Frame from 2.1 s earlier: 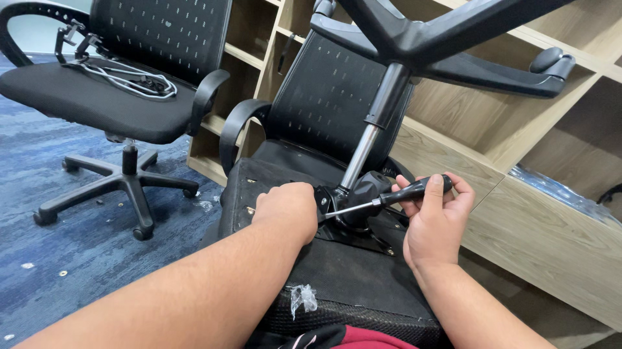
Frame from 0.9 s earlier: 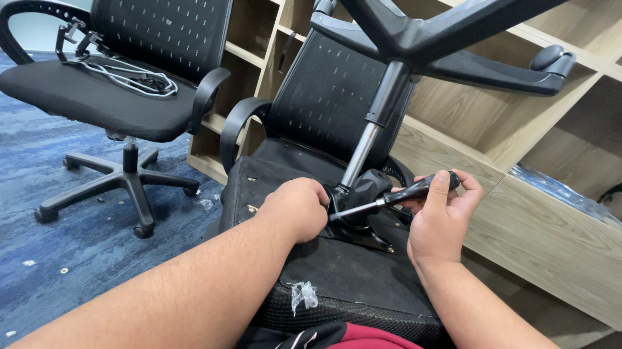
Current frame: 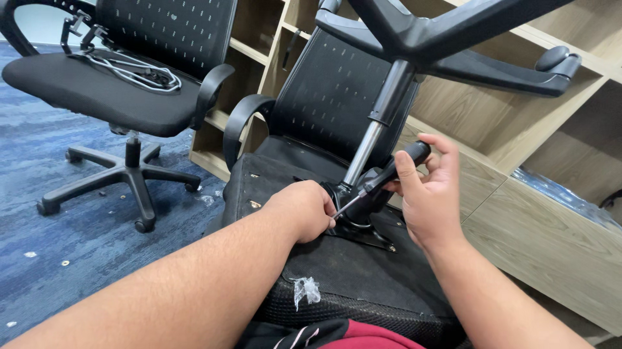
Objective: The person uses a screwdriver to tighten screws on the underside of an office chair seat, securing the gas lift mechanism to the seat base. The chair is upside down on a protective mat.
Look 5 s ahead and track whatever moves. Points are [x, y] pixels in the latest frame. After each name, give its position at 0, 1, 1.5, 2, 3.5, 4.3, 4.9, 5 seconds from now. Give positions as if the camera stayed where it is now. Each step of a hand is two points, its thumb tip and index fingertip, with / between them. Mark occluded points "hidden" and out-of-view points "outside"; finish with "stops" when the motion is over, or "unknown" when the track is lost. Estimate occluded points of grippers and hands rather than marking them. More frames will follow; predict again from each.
black-handled screwdriver: [380, 181] [366, 172] stops
right hand: [401, 157]/[420, 135] [390, 142]/[389, 117] [385, 139]/[389, 120] [397, 138]/[387, 119] [400, 133]/[390, 120] [395, 140]/[390, 124] [378, 147]/[387, 121] [378, 146]/[387, 120]

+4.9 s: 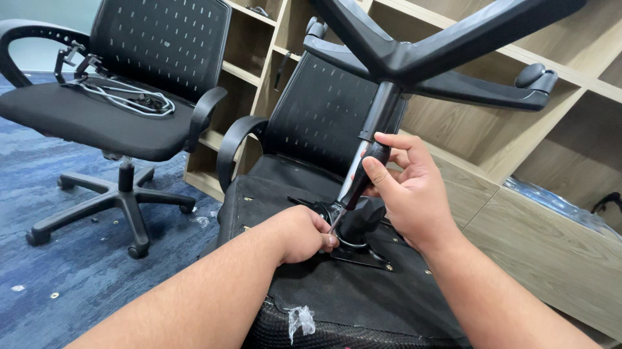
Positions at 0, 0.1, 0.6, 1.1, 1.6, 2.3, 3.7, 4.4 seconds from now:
black-handled screwdriver: [356, 189] [356, 188] [358, 188] [369, 199] [358, 191] [359, 190] [363, 192] [363, 193]
right hand: [367, 163]/[375, 137] [367, 162]/[375, 137] [374, 155]/[376, 139] [375, 162]/[372, 152] [376, 164]/[372, 140] [380, 161]/[383, 141] stops

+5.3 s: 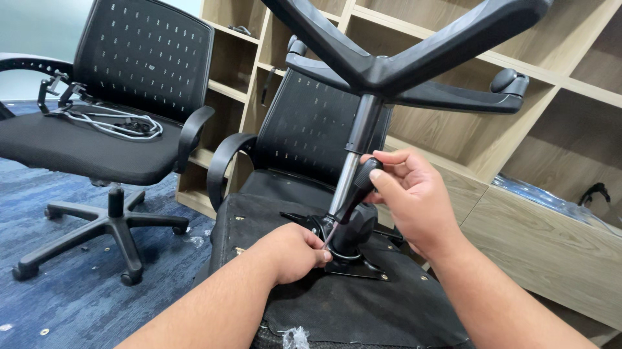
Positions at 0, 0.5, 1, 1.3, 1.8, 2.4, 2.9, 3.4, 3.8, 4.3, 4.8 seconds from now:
right hand: [375, 173]/[374, 160] [370, 174]/[370, 159] [362, 180]/[373, 158] [363, 182]/[362, 153] [362, 176]/[365, 157] [368, 177]/[364, 156] [368, 180]/[364, 153] [359, 183]/[370, 157] [358, 185]/[367, 158] [364, 179]/[370, 158] [374, 178]/[369, 156]

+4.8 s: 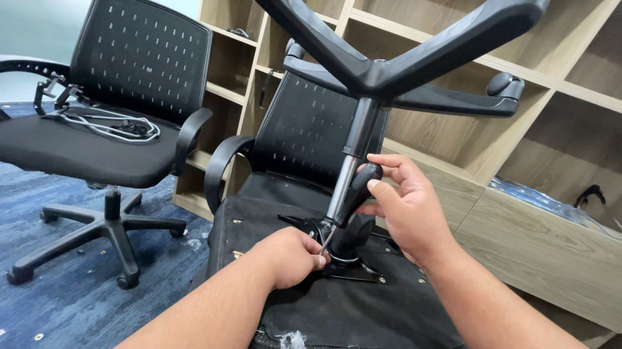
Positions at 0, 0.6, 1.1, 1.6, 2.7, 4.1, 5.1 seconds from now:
right hand: [372, 182]/[367, 160] [360, 184]/[366, 162] [361, 185]/[372, 163] [370, 183]/[367, 160] [359, 187]/[374, 164] [369, 190]/[369, 155] [358, 190]/[362, 161]

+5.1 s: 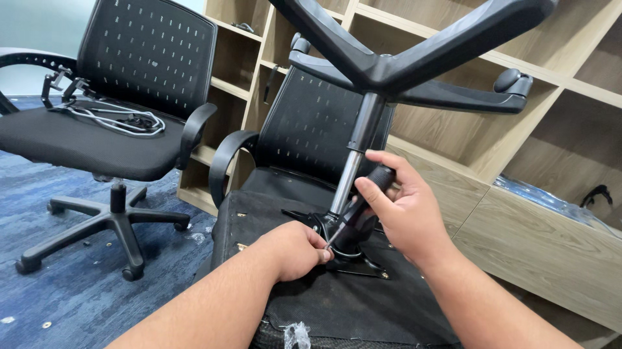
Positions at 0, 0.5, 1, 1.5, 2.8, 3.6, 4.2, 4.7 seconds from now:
black-handled screwdriver: [358, 207] [360, 207] [408, 190] [410, 227] [409, 284] [420, 233] [372, 187] [312, 197]
left hand: [330, 257]/[329, 257] [331, 257]/[327, 259] [291, 228]/[297, 220] [295, 255]/[293, 252] [297, 259]/[295, 256] [294, 234]/[292, 231] [227, 233]/[221, 231] [227, 239]/[231, 242]
right hand: [361, 184]/[366, 155] [358, 190]/[374, 163] [445, 174]/[444, 177] [420, 223]/[414, 228] [376, 230]/[386, 249] [425, 211]/[415, 221] [406, 171]/[404, 172] [336, 191]/[340, 165]

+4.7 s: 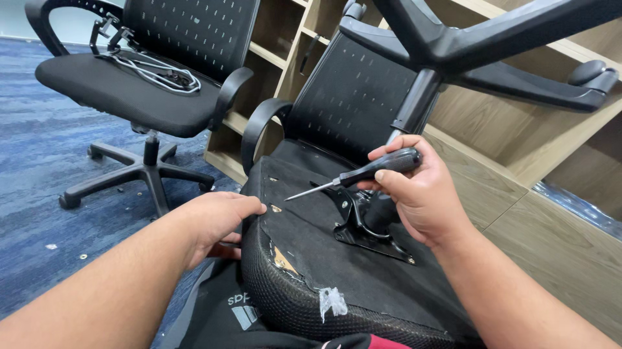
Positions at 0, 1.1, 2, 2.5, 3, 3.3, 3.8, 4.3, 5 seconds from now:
black-handled screwdriver: [354, 176] [330, 166] [329, 165] [329, 165] [310, 152] [309, 152] [303, 146] [304, 147] hidden
left hand: [262, 207]/[263, 211] [266, 198]/[260, 189] [372, 129]/[349, 100] [353, 143]/[362, 93] [356, 118]/[332, 103] [343, 117]/[337, 101] [331, 110]/[326, 97] [338, 116]/[332, 104] [369, 80]/[348, 114]
right hand: [380, 174]/[389, 147] [361, 128]/[359, 126] [346, 139]/[352, 108] [343, 148]/[348, 101] [340, 177]/[337, 154] [332, 204]/[328, 195] [329, 211]/[326, 209] stops

